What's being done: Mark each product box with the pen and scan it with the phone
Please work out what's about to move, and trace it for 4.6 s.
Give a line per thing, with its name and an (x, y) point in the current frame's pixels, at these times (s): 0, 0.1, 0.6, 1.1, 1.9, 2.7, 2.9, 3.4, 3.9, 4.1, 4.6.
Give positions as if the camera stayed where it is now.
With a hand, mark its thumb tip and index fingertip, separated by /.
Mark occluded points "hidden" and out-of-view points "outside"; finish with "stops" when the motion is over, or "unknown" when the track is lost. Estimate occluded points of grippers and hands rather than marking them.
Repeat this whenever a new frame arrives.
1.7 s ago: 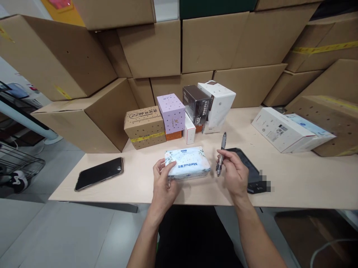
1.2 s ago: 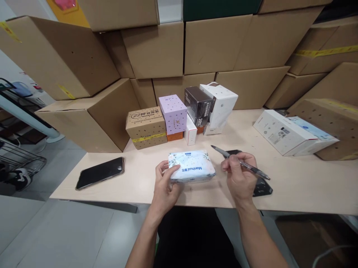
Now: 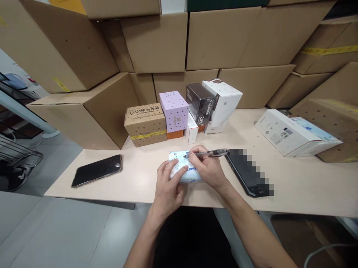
white and blue tissue pack: (189, 166) (188, 166) (188, 166) (189, 166) (192, 165) (193, 165) (192, 166) (180, 159) stops
black and clear pen: (207, 153) (206, 153) (206, 154) (212, 155) (212, 168) stops
rugged black phone: (248, 173) (248, 173) (248, 173) (248, 173) (248, 173) (247, 171) (246, 173) (242, 168) (208, 182) (205, 180) (205, 178)
left hand: (176, 184)/(187, 168) (176, 184)/(187, 168) (176, 184)/(187, 168) (175, 185)/(187, 168) (181, 181)/(186, 168) (180, 181)/(179, 162) (178, 180)/(173, 162) (181, 175)/(176, 159) (193, 186)/(188, 164) stops
right hand: (190, 153)/(191, 158) (190, 153)/(191, 158) (189, 153)/(190, 158) (194, 151)/(194, 155) (220, 167)/(207, 155) (232, 173)/(251, 159) (236, 179)/(253, 165) (230, 175)/(253, 159) (201, 188)/(222, 168) (199, 187)/(219, 167) (199, 187)/(219, 166)

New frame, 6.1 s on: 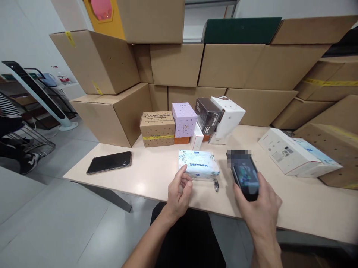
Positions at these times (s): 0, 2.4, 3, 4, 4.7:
white and blue tissue pack: (198, 164) (237, 136) stops
rugged black phone: (244, 175) (256, 187) stops
flat white power bank box: (286, 153) (286, 153) (284, 148) (184, 166) (183, 162)
left hand: (189, 182)/(186, 166) (193, 183)/(196, 175) (194, 183)/(197, 178) (160, 165)/(157, 158) (162, 169)/(157, 157)
right hand: (236, 184)/(259, 172) (248, 137)/(256, 135) (291, 150)/(300, 152) (200, 181)/(199, 173) (205, 174)/(209, 159)

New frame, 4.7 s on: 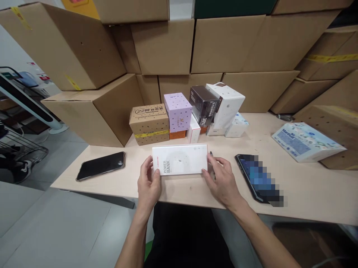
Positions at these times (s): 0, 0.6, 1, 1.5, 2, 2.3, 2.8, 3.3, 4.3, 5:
black and clear pen: (213, 165) (213, 165) (213, 165) (214, 165) (228, 158) (218, 155) (210, 150) (207, 152) (218, 159) (210, 165)
flat white power bank box: (180, 160) (182, 160) (181, 164) (182, 167) (185, 167) stops
left hand: (158, 169)/(151, 157) (155, 172)/(143, 157) (154, 172)/(158, 165) (156, 174)/(160, 166) (174, 178)/(180, 172) (198, 178)/(197, 168) (197, 178)/(196, 168) (197, 178)/(196, 168) (196, 178)/(196, 169) (195, 180)/(196, 172)
right hand: (204, 170)/(208, 153) (204, 170)/(216, 150) (204, 175)/(203, 164) (212, 166)/(212, 159) (223, 158)/(222, 151) (208, 147)/(204, 148) (198, 148)/(198, 153) (196, 149)/(195, 154) (221, 159)/(211, 148) (230, 168)/(237, 153)

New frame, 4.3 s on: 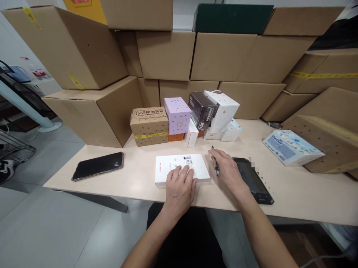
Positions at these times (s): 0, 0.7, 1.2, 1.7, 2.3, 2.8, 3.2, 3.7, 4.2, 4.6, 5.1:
black and clear pen: (215, 161) (207, 167) stops
rugged black phone: (253, 181) (253, 181) (244, 177) (199, 173) (196, 172) (196, 172) (195, 172) (224, 172) (236, 177) stops
flat white power bank box: (182, 169) (184, 169) (183, 169) (178, 169) (176, 168) (176, 168) (175, 168) (182, 169) (182, 170) (182, 170) (264, 115)
left hand: (194, 178)/(194, 170) (193, 180)/(194, 173) (189, 182)/(192, 175) (187, 180)/(185, 166) (187, 179)/(186, 164) (187, 179)/(186, 164) (187, 179)/(185, 164) (187, 179)/(186, 167) (187, 179)/(189, 171) (185, 179)/(188, 174) (181, 185)/(185, 180)
right hand: (217, 161)/(208, 151) (225, 170)/(232, 156) (239, 183)/(259, 175) (196, 185)/(213, 166) (194, 186)/(210, 168) (193, 186)/(210, 167) (193, 186)/(211, 167) (218, 181)/(242, 167) (227, 183)/(242, 172) (200, 186)/(191, 156) (271, 140)/(259, 130)

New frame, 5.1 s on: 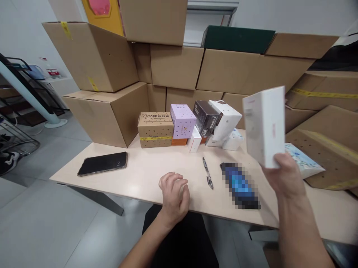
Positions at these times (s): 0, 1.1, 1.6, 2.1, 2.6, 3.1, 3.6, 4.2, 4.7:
black and clear pen: (208, 173) (208, 173) (208, 173) (208, 173) (208, 173) (208, 173) (207, 168) (223, 160) (210, 151)
flat white power bank box: (265, 127) (238, 133) stops
white and blue tissue pack: (305, 162) hidden (273, 153) (182, 167) (183, 163) (183, 163) (184, 164) (188, 165) (188, 166)
left hand: (183, 187)/(187, 183) (185, 184)/(190, 179) (182, 181)/(185, 176) (157, 167)/(158, 161) (165, 165)/(166, 159) (168, 176)/(161, 161) (167, 180)/(164, 159) (172, 180)/(177, 166) (173, 183)/(184, 166)

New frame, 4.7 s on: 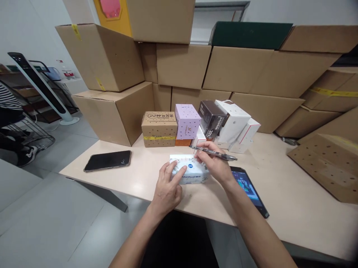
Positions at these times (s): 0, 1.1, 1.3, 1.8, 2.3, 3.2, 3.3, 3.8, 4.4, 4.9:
black and clear pen: (214, 153) (208, 153) (208, 153) (233, 158) (211, 183) (209, 185) (209, 185) hidden hidden hidden
rugged black phone: (249, 191) (249, 191) (249, 191) (249, 191) (249, 191) (238, 188) (236, 188) (205, 184) (190, 185) (188, 185)
left hand: (174, 184)/(186, 167) (173, 185)/(185, 169) (173, 185)/(185, 169) (174, 184)/(185, 168) (176, 181)/(184, 166) (189, 196)/(196, 189) (196, 197)/(203, 191) (196, 199)/(192, 174) (194, 195)/(188, 170) (192, 194)/(185, 169)
right hand: (199, 149)/(197, 148) (196, 151)/(197, 159) (195, 150)/(197, 158) (219, 149)/(217, 149) (216, 176)/(206, 173) (234, 193)/(252, 183) (234, 193)/(252, 182) (206, 196)/(231, 178) (198, 196)/(221, 179) (195, 194)/(219, 176)

